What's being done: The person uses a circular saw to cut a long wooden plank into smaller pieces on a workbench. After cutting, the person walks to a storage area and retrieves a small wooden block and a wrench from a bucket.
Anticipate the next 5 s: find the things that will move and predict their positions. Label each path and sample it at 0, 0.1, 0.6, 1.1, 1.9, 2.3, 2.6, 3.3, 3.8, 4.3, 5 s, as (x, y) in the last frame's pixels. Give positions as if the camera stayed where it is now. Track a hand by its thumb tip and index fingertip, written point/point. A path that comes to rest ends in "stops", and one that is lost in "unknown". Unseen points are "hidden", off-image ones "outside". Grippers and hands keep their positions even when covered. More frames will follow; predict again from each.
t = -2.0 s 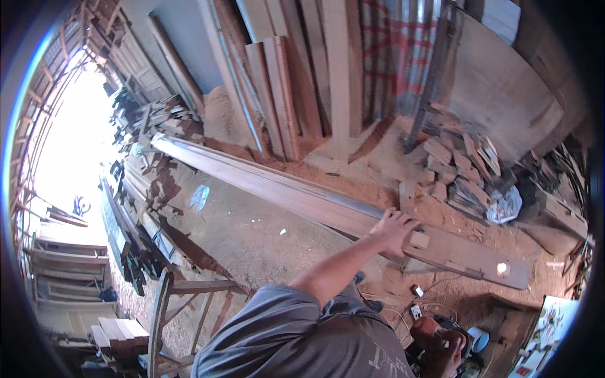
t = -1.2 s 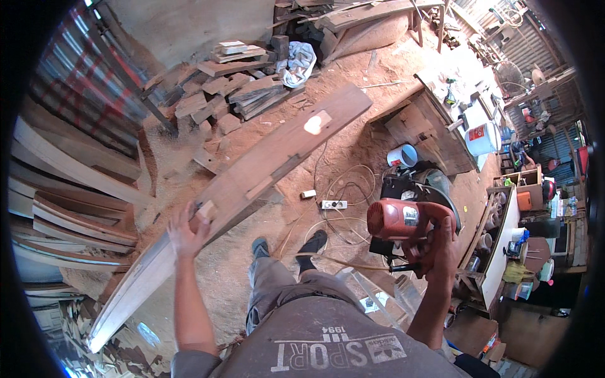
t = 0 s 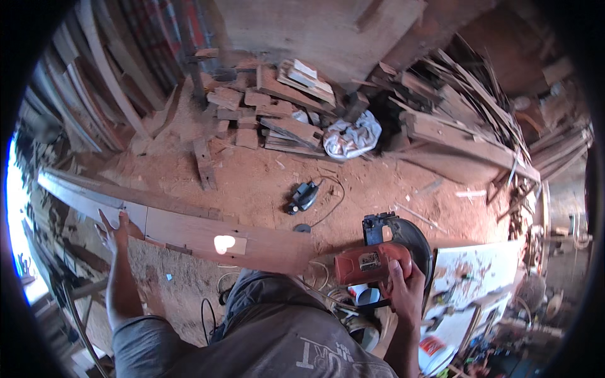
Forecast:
red circular saw: (386, 260) (390, 234) (381, 167) (368, 136) (204, 127) (135, 134) (149, 157) (166, 183) (163, 184) stops
left hand: (118, 216)/(98, 214) (121, 230)/(102, 239) (267, 257)/(246, 268) (276, 245)/(258, 256) (363, 242)/(337, 264) (341, 253)/(338, 283) (254, 232)/(261, 265) (233, 221)/(250, 266) unknown
right hand: (395, 261)/(390, 265) (398, 233)/(395, 236) (387, 158)/(389, 165) (363, 123)/(359, 127) (178, 81)/(185, 103) (120, 108)/(132, 120) (107, 138)/(132, 139) (125, 176)/(141, 172) (123, 176)/(136, 169) (120, 181)/(135, 173) (121, 182)/(134, 175)

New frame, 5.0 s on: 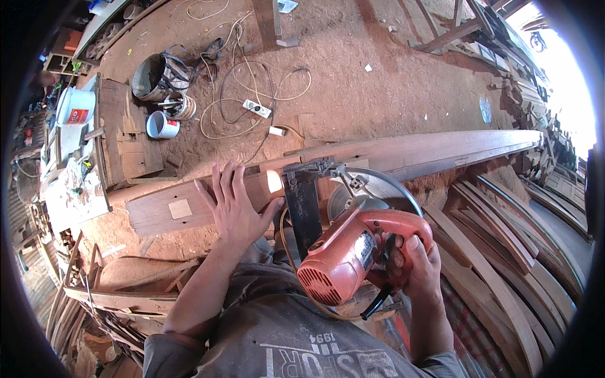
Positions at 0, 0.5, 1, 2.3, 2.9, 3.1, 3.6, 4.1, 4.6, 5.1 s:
red circular saw: (354, 236) (355, 229) (356, 226) (355, 213) (353, 201) (352, 198) (353, 191) (352, 182) (345, 159) (343, 114)
right hand: (413, 236)/(399, 241) (412, 231)/(397, 236) (413, 226)/(397, 232) (417, 208)/(398, 216) (418, 197)/(399, 206) (419, 194)/(400, 203) (422, 186)/(401, 195) (428, 174)/(402, 176) (426, 134)/(396, 141) (428, 90)/(401, 106)

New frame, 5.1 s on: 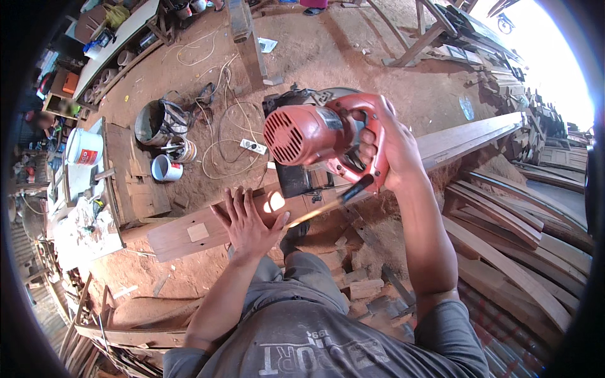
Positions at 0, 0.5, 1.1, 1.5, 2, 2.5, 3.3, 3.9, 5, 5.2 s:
red circular saw: (323, 136) (373, 267) (210, 302) (179, 302) (179, 304) (181, 295) (178, 297) (173, 295) (174, 289) (173, 287)
left hand: (285, 215)/(245, 189) (266, 216)/(242, 194) (163, 235)/(157, 226) (159, 234)/(160, 226) (164, 262)/(169, 262) (162, 255)/(164, 257) stops
right hand: (383, 103)/(366, 121) (406, 298)/(397, 283) (228, 357)/(246, 323) (183, 347)/(205, 320) (185, 327)/(193, 313) (196, 301)/(191, 295) (180, 308)/(187, 304) (171, 308)/(181, 303) (172, 301)/(182, 294) (171, 299)/(182, 291)

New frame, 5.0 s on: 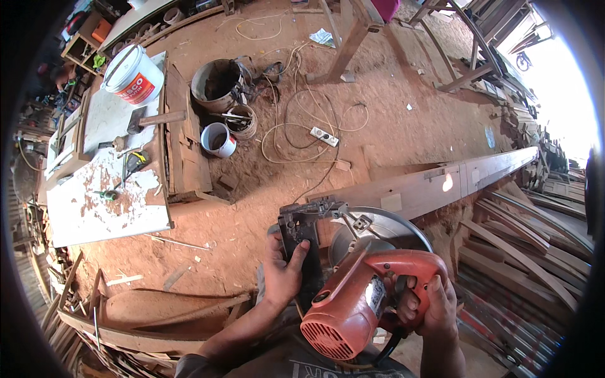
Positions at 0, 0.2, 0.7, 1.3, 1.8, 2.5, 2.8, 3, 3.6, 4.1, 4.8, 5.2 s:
red circular saw: (364, 280) (363, 277) (364, 272) (363, 268) (362, 263) (361, 253) (360, 249) (360, 246) (359, 234) (350, 203) (260, 246) (127, 215)
left hand: (304, 243)/(294, 236) (304, 241)/(294, 235) (304, 240)/(293, 231) (303, 238)/(295, 230) (302, 233)/(291, 225) (300, 224)/(292, 217) (299, 222)/(289, 213) (298, 219)/(287, 211) (296, 209)/(287, 203) (271, 180)/(295, 176) (222, 210)/(239, 196) (150, 218)/(155, 211)
right hand: (437, 278)/(411, 276) (437, 275)/(411, 271) (439, 269)/(412, 266) (441, 261)/(412, 260) (447, 248)/(413, 258) (452, 234)/(413, 248) (454, 230)/(415, 244) (450, 231)/(413, 235) (450, 218)/(412, 222) (444, 164)/(401, 177) (294, 305)/(268, 269) (104, 213)/(152, 197)

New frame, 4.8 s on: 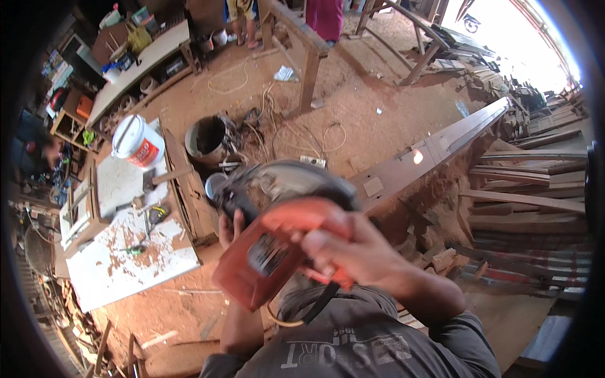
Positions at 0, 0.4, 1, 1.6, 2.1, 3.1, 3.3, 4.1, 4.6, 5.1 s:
red circular saw: (282, 232) (202, 197) (314, 81) (339, 107) (357, 102) (403, 88) (408, 99) (434, 105) (432, 99) (427, 93)
left hand: (247, 224)/(257, 212) (187, 248)/(190, 243) (251, 259)/(267, 253) (250, 182)/(248, 180) (272, 146)/(263, 145) (355, 73)/(340, 78) (375, 68)/(362, 71) (410, 84)/(407, 86) (416, 86)/(413, 88) (410, 86)/(405, 89)
right hand: (307, 231)/(288, 226) (193, 189)/(211, 193) (325, 42)/(322, 63) (344, 91)/(339, 103) (360, 94)/(357, 99) (397, 79)/(402, 88) (400, 88)/(403, 98) (427, 95)/(427, 106) (426, 96)/(426, 100) (410, 102)/(409, 108)

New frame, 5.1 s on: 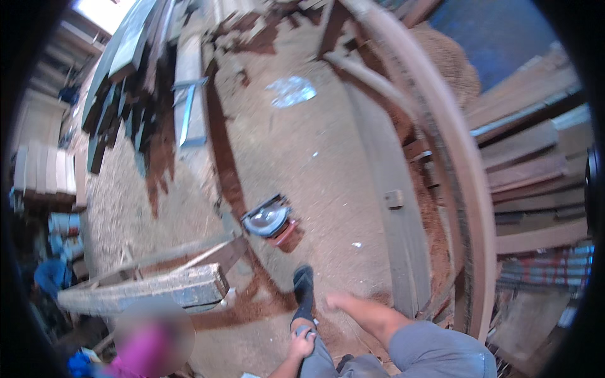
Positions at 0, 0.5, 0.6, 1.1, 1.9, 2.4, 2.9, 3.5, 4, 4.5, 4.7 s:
left hand: (305, 335)/(298, 327) (340, 363)/(334, 355) outside/(370, 375) outside (429, 376)/(429, 368) outside outside outside stops
right hand: (312, 306)/(317, 302) (376, 373)/(372, 367) outside/(367, 376) outside outside outside outside outside outside outside outside

